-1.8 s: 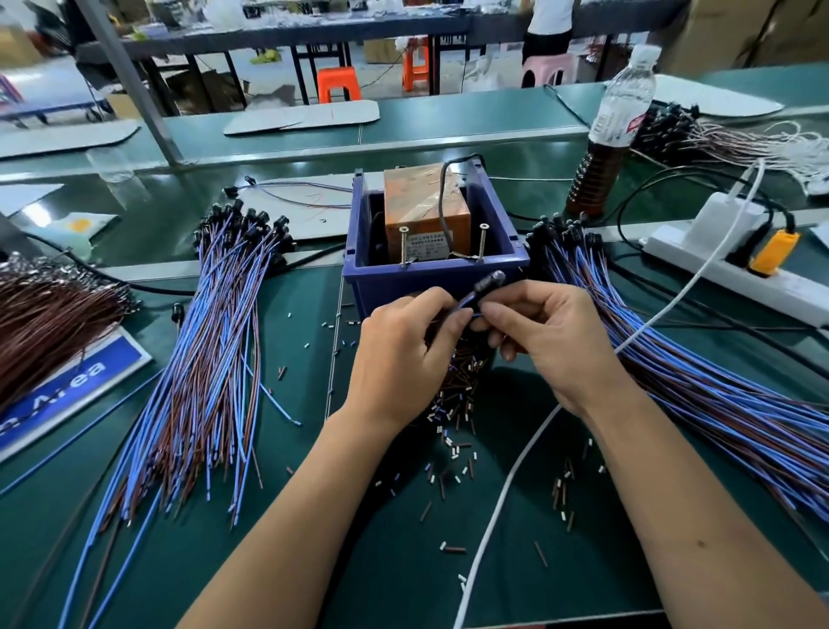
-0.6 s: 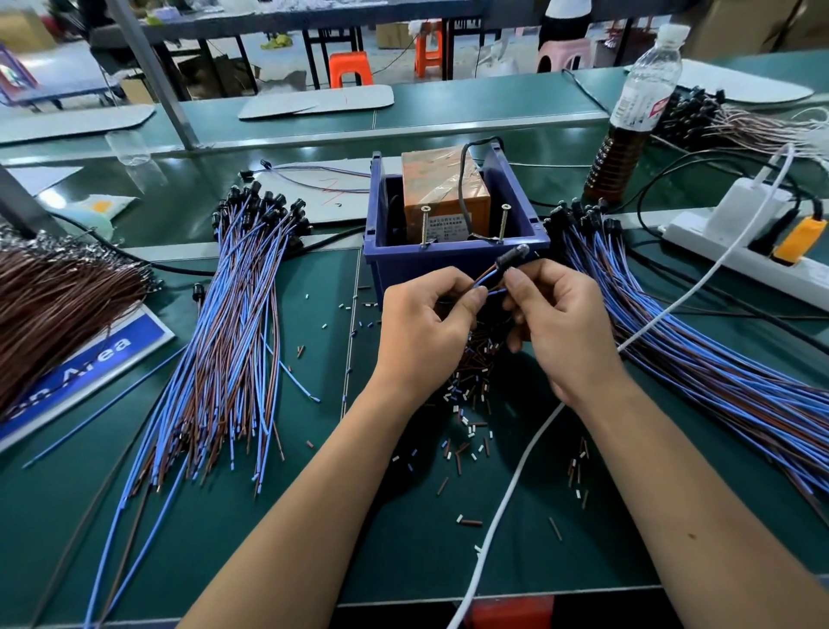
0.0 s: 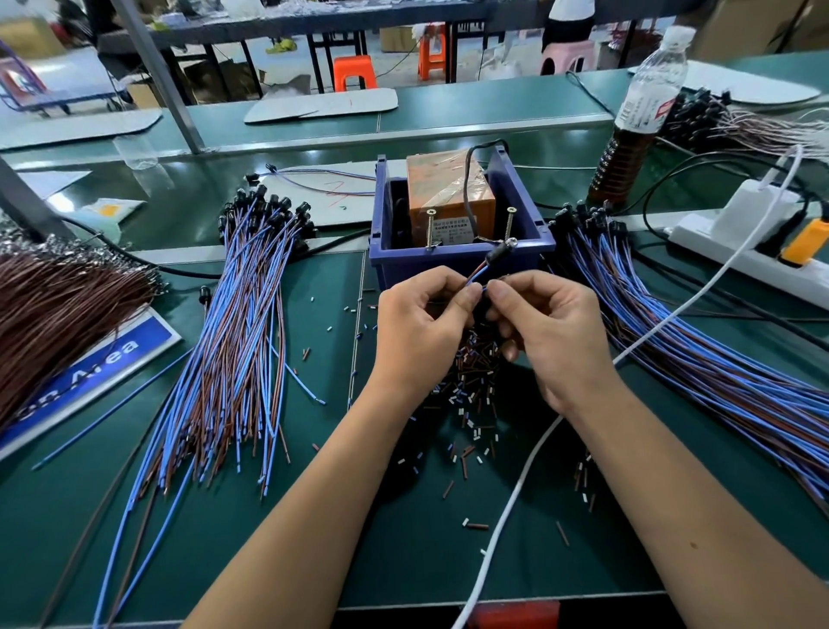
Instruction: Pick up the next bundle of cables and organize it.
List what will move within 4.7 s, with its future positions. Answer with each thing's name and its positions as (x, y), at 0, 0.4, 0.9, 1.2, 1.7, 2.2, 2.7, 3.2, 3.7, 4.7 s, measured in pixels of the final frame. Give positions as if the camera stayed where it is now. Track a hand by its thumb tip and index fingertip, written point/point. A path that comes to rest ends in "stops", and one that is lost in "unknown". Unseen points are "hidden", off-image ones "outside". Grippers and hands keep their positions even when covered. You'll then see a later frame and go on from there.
blue and brown cable with bulb: (475, 274) (464, 258) (469, 263) (478, 263) (391, 274) (383, 277) (384, 273) (395, 261) outside (645, 265)
white charging cable: (560, 419) (560, 419) (560, 419) (560, 419) (560, 419) (560, 419) (560, 419) (560, 419) (546, 399) (531, 379)
left hand: (471, 289)/(474, 306) (462, 277)/(466, 298) (469, 279)/(480, 305) (472, 276)/(478, 281) (402, 255)/(410, 257) (396, 260)/(406, 249) (402, 262)/(417, 253) (405, 248)/(429, 242) (777, 303)/outside (605, 201)/(647, 209)
right hand: (491, 287)/(487, 295) (535, 264)/(538, 272) (481, 283)/(478, 276) (492, 279)/(491, 285) (511, 263)/(502, 272) (525, 234)/(513, 238) (527, 236)/(513, 239) (550, 235)/(534, 238) outside (699, 300)/(708, 305)

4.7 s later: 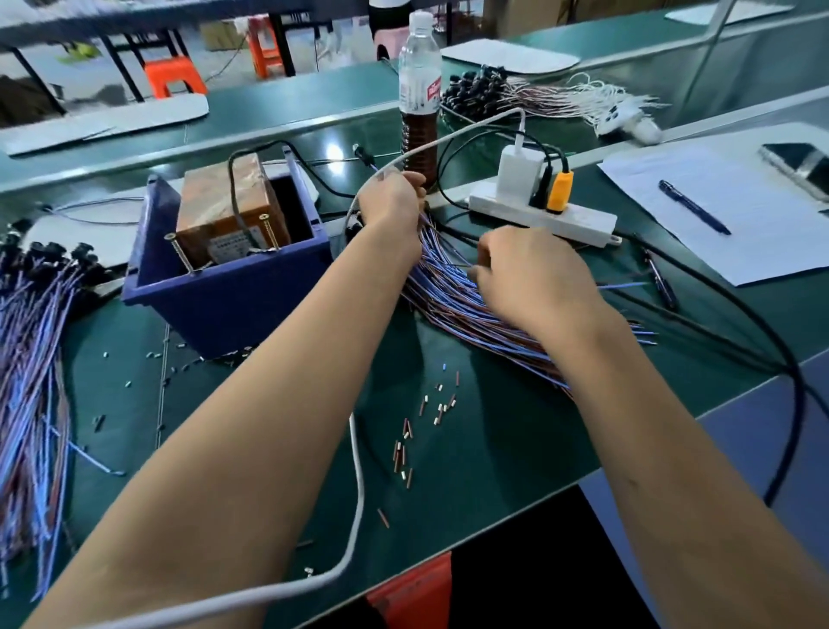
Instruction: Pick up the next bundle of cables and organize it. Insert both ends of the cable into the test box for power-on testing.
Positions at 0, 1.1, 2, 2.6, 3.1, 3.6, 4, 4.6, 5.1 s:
blue and brown cable with bulb: hidden hidden hidden (42, 378) outside (162, 372) (265, 296) (256, 313) (248, 323)
white charging cable: (350, 376) (319, 359) (267, 417) stops
left hand: (391, 187)/(423, 188) (370, 293)/(370, 295) (29, 343)/(18, 332) outside unknown
right hand: (476, 264)/(487, 265) (368, 301)/(375, 298) (95, 438)/(99, 417) (32, 346)/(25, 370) (133, 313)/(133, 341) (274, 316)/(274, 323) (294, 337)/(280, 337) (299, 307)/(295, 311) (305, 296)/(303, 303)

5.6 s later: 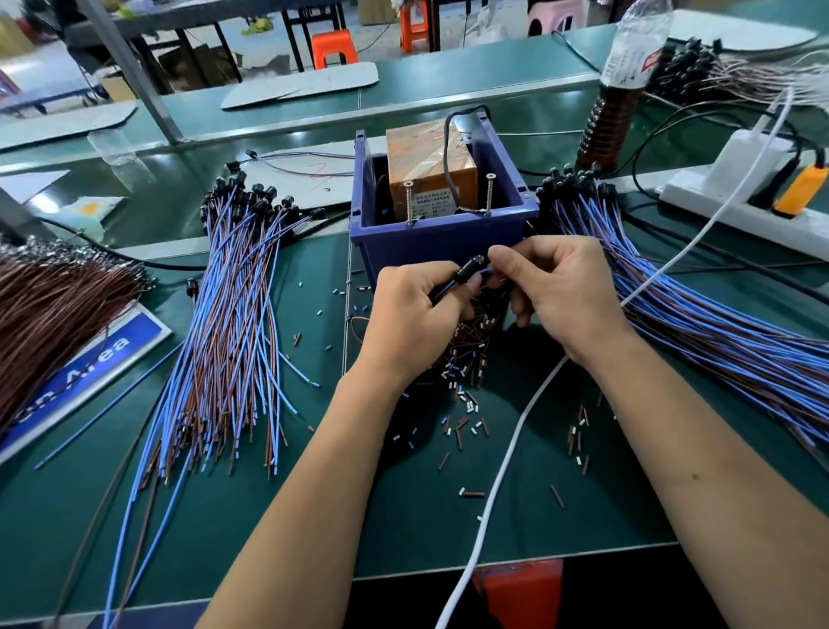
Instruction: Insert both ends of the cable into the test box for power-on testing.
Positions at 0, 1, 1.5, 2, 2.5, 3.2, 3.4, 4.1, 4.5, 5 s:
blue and brown cable with bulb: (444, 288) (423, 267) (381, 264) (382, 270) (381, 271) (386, 270) (385, 270) (377, 272) stops
left hand: (467, 278)/(463, 310) (427, 236)/(439, 263) (371, 235)/(384, 234) (382, 240)/(392, 245) (383, 242)/(393, 247) (387, 244)/(400, 224) (387, 244)/(400, 227) (380, 243)/(398, 227) (374, 243)/(395, 226) (376, 237)/(392, 222)
right hand: (494, 249)/(493, 270) (487, 237)/(479, 241) (519, 211)/(514, 210) (515, 204)/(502, 203) stops

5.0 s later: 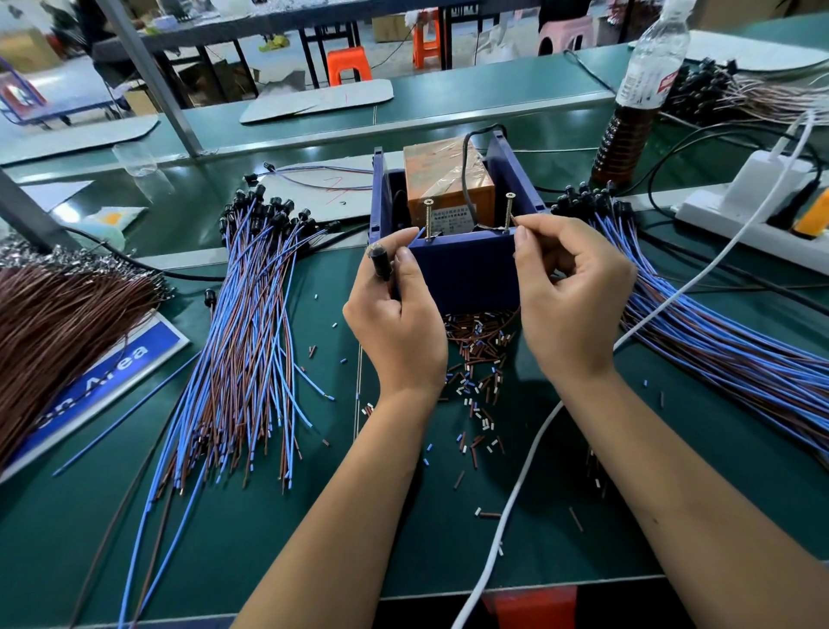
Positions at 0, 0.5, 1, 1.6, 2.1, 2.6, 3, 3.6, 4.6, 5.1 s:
blue and brown cable with bulb: (390, 285) (390, 285) (394, 285) (387, 284) (384, 284) (415, 284) (367, 114) (319, 106) (319, 178) (319, 178)
left hand: (394, 253)/(410, 238) (397, 256)/(413, 241) (397, 256)/(415, 241) (387, 254)/(405, 242) (386, 255)/(402, 241) (321, 179)/(364, 165) (241, 8)/(281, 42) (277, 90)/(281, 92) (288, 197)/(277, 196) (273, 241)/(263, 243)
right hand: (531, 225)/(518, 223) (537, 222)/(524, 222) (531, 218)/(520, 231) (531, 221)/(520, 235) (529, 219)/(517, 233) (599, 113)/(586, 129) outside (346, 105)/(358, 126) (333, 98)/(334, 95) (303, 357)/(311, 373)

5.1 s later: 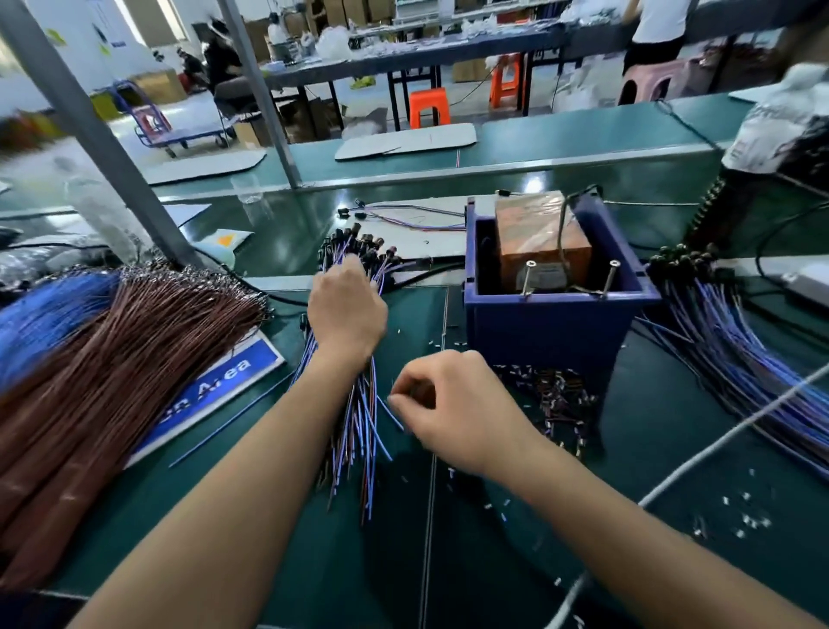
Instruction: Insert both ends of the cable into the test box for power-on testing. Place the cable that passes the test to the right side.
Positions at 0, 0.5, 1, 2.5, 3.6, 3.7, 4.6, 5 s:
blue and brown cable with bulb: hidden (412, 277) (534, 362) (527, 331) (601, 343) (604, 342) (551, 313) (550, 315)
left hand: (368, 278)/(359, 279) (351, 170)/(366, 164) (535, 292)/(545, 314) (557, 345)/(546, 356) (563, 354)/(574, 351) (565, 352)/(579, 351) (534, 323)/(541, 332) (528, 322)/(537, 330)
right hand: (394, 396)/(399, 412) (435, 313)/(420, 342) (582, 354)/(582, 365) (618, 314)/(606, 347) (580, 345)/(584, 346) (580, 345)/(586, 347) (576, 348)/(598, 387) (505, 462)/(519, 455)

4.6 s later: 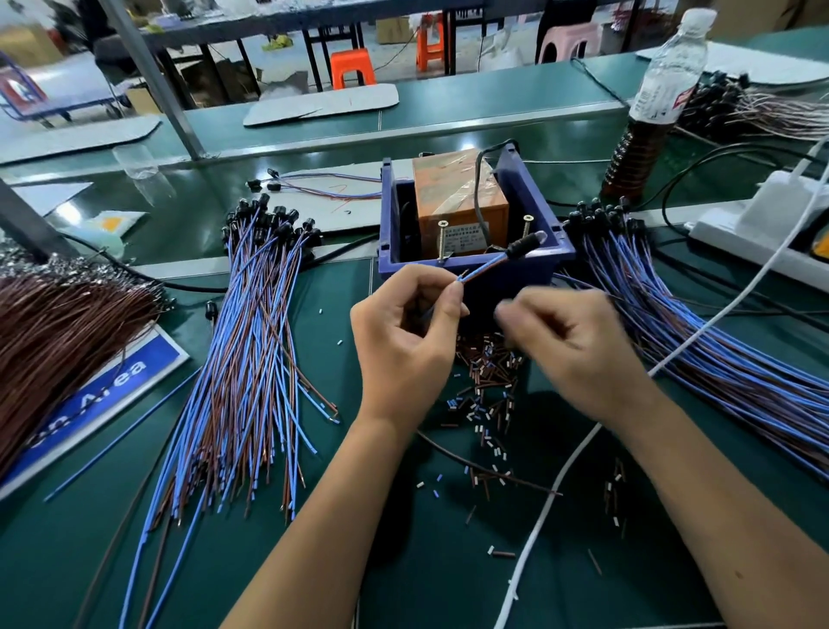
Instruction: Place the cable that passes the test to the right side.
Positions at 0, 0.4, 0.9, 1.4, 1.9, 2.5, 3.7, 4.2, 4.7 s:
blue and brown cable with bulb: (469, 275) (468, 277) (462, 278) (458, 258) (451, 269) (468, 278) (467, 270) (460, 262) (761, 243)
left hand: (452, 287)/(459, 296) (446, 287)/(455, 294) (438, 281)/(440, 293) (417, 261)/(441, 269) (412, 275)/(455, 275) (425, 271)/(426, 278) (428, 264)/(432, 277) (415, 260)/(421, 271) (697, 245)/(699, 254)
right hand: (495, 309)/(519, 347) (433, 436)/(448, 426) (458, 411)/(469, 411) (508, 320)/(480, 334) (553, 263)/(537, 252) (557, 255)/(548, 248) (538, 255)/(527, 256) (549, 251)/(539, 246) (810, 243)/(758, 241)

